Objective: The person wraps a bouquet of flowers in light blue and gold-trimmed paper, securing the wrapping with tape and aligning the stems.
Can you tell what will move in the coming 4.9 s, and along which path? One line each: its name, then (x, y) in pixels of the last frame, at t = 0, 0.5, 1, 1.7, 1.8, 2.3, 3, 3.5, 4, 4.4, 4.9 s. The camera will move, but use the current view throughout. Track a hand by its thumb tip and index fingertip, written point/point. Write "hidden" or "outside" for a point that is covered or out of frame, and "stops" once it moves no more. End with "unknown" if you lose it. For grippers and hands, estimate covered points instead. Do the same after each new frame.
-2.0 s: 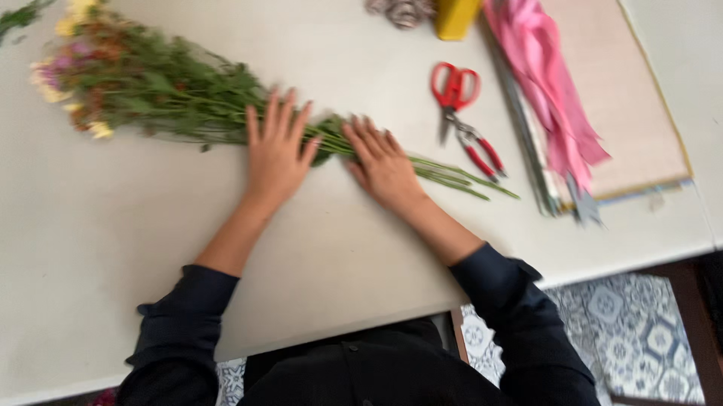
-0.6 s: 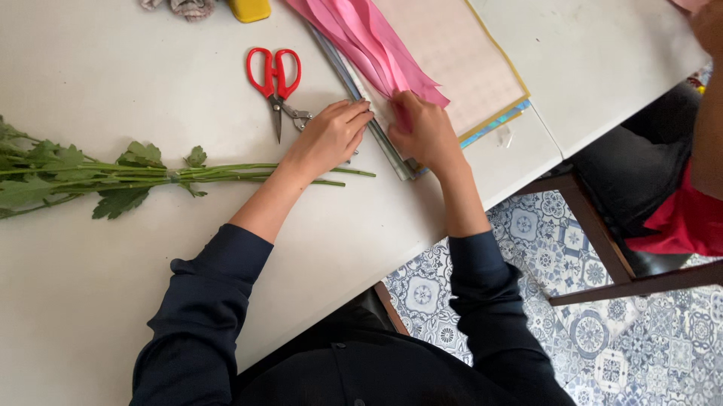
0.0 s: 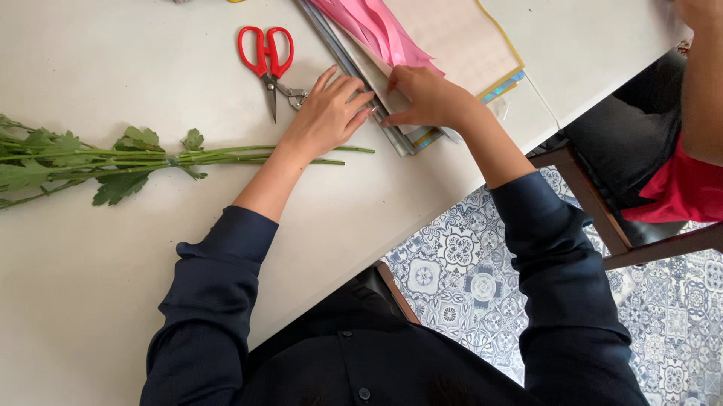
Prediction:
stack of wrapping paper sheets: (429, 45) (431, 44) (432, 45) (437, 37) (438, 39) (438, 37) (444, 39) (443, 41) (436, 39) (431, 39) (420, 34)
left hand: (370, 108)/(371, 94) (369, 108)/(377, 88) (359, 108)/(379, 88) (373, 82)/(372, 100) (380, 81)/(374, 95) (382, 120)/(393, 108) (380, 122)/(377, 123) (373, 119)/(373, 106) (375, 126)/(370, 113) (364, 118)/(360, 117) (364, 95)/(364, 91)
right hand: (383, 120)/(391, 93) (414, 90)/(395, 80) (392, 109)/(375, 71) (403, 97)/(390, 83) (395, 113)/(389, 83) (432, 85)/(404, 68) (406, 84)/(385, 71) (399, 106)/(385, 80) (410, 92)/(387, 74) (399, 111)/(392, 98) (388, 91)/(391, 87)

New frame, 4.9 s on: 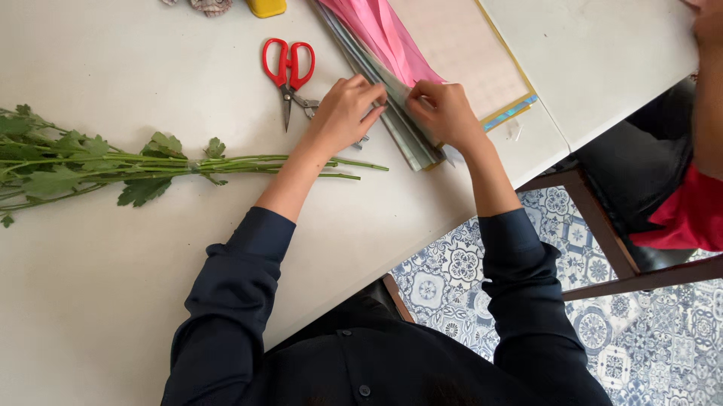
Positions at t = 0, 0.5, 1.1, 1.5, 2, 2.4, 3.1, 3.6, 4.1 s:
light blue gold-trimmed paper sheet: hidden hidden hidden hidden hidden hidden (388, 93) (368, 77) (382, 129)
stack of wrapping paper sheets: (443, 56) (442, 58) (442, 61) (442, 62) (441, 62) (442, 63) (438, 50) (442, 44) (436, 27)
left hand: (384, 110)/(384, 107) (395, 139)/(401, 131) (402, 124)/(394, 122) (393, 127)/(390, 123) (387, 125)/(389, 105) (384, 130)/(399, 116) (395, 121)/(401, 125) (388, 123)/(393, 128) (384, 182)/(396, 179)
right hand: (407, 108)/(410, 105) (415, 116)/(405, 102) (406, 124)/(399, 108) (410, 120)/(404, 99) (404, 129)/(405, 106) (420, 125)/(407, 109) (431, 111)/(404, 93) (417, 113)/(387, 91) (412, 103)/(386, 84)

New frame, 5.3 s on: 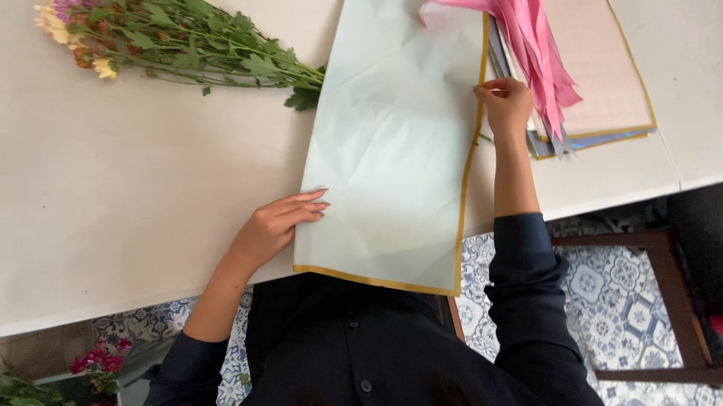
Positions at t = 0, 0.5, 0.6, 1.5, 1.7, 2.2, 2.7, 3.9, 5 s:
bouquet of flowers: (203, 47) (203, 47) (203, 47) (203, 47) (257, 47) (241, 33) (200, 24) (238, 36) (238, 36)
light blue gold-trimmed paper sheet: (395, 130) (290, 128) (247, 134) (189, 173) (203, 164) (211, 161) (228, 174) (240, 171) (258, 156)
left hand: (314, 215)/(320, 220) (165, 238)/(189, 237) (138, 274)/(169, 263) (208, 191)/(187, 152) (218, 188)/(202, 151) (249, 182)/(223, 147) (288, 193)/(257, 154) (305, 166)/(260, 139) (236, 145)/(221, 86)
right hand: (479, 91)/(488, 86) (436, 39)/(455, 24) (388, 24)/(407, 4) (239, 71)/(237, 24) (266, 89)/(266, 34) (272, 63)/(260, 20) (246, 46)/(226, 0) (363, 131)/(364, 96) (409, 154)/(408, 161)

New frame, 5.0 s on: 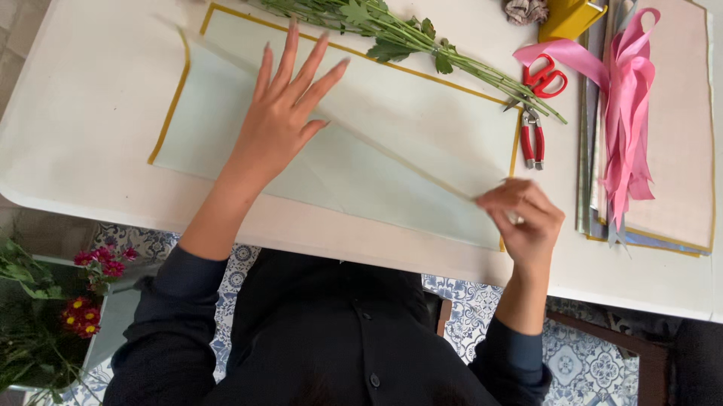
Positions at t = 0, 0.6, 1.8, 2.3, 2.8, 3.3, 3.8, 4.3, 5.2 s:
bouquet of flowers: (364, 17) (364, 17) (364, 17) (364, 17) (364, 17) (364, 17) (364, 17) (364, 17) outside
light blue gold-trimmed paper sheet: (345, 141) (343, 148) (337, 153) (348, 142) (345, 136) (354, 142) (334, 142) (329, 154) (332, 143)
left hand: (323, 121)/(344, 64) (272, 236)/(287, 228) (246, 194)/(286, 175) (181, 179)/(230, 152) (201, 160)/(240, 141) (162, 176)/(220, 147) (236, 112)/(265, 77) (347, 113)/(327, 98) (340, 127)/(355, 86)
right hand: (486, 195)/(484, 201) (518, 227)/(521, 184) (457, 105)/(465, 101) (491, 107)/(508, 112) (364, 134)/(350, 103) (372, 131)/(372, 91) (348, 123)/(354, 82) (342, 127)/(354, 89) (411, 57)/(417, 29)

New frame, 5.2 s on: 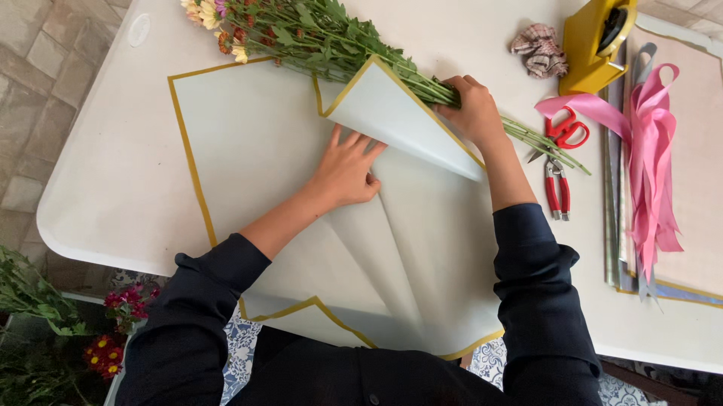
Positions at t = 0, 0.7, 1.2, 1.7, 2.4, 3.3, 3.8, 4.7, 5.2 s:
bouquet of flowers: (345, 47) (414, 12) (406, 44) (386, 70) (335, 88) (337, 102) (329, 110) stops
light blue gold-trimmed paper sheet: (361, 192) (372, 179) (387, 160) (383, 156) (376, 162) stops
left hand: (370, 177)/(386, 139) (407, 138)/(396, 116) (418, 111)/(418, 87) (378, 157)/(372, 120) (367, 147)/(346, 137) (361, 176)/(349, 142) (352, 173)/(347, 151) (346, 197)/(339, 160) (402, 175)/(402, 144)
right hand: (438, 110)/(443, 85) (472, 38)/(486, 20) (464, 109)/(480, 99) (440, 144)/(447, 136) (420, 161)/(427, 150) (424, 167)/(429, 156) (422, 167)/(428, 151) (427, 177)/(447, 147) (429, 182)/(456, 139)

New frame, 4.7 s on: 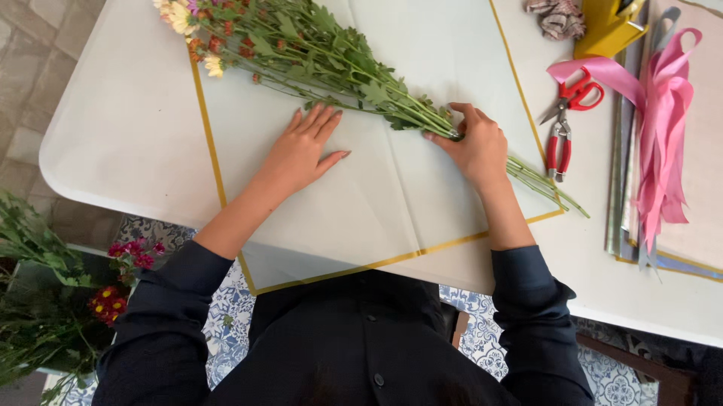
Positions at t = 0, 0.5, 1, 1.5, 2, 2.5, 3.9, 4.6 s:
light blue gold-trimmed paper sheet: (384, 130) (384, 130) (384, 130) (384, 130) (384, 130) (384, 130) (384, 130) (379, 93)
left hand: (346, 155)/(341, 117) (404, 131)/(405, 97) (430, 129)/(438, 89) (426, 121)/(448, 91) (430, 147)/(456, 118) (342, 247)/(348, 211) (437, 80)/(430, 37) (436, 63)/(427, 17)
right hand: (430, 138)/(452, 107) (431, 140)/(461, 95) (442, 132)/(452, 102) (457, 126)/(473, 95) (459, 123)/(471, 103) (390, 178)/(383, 151) outside outside

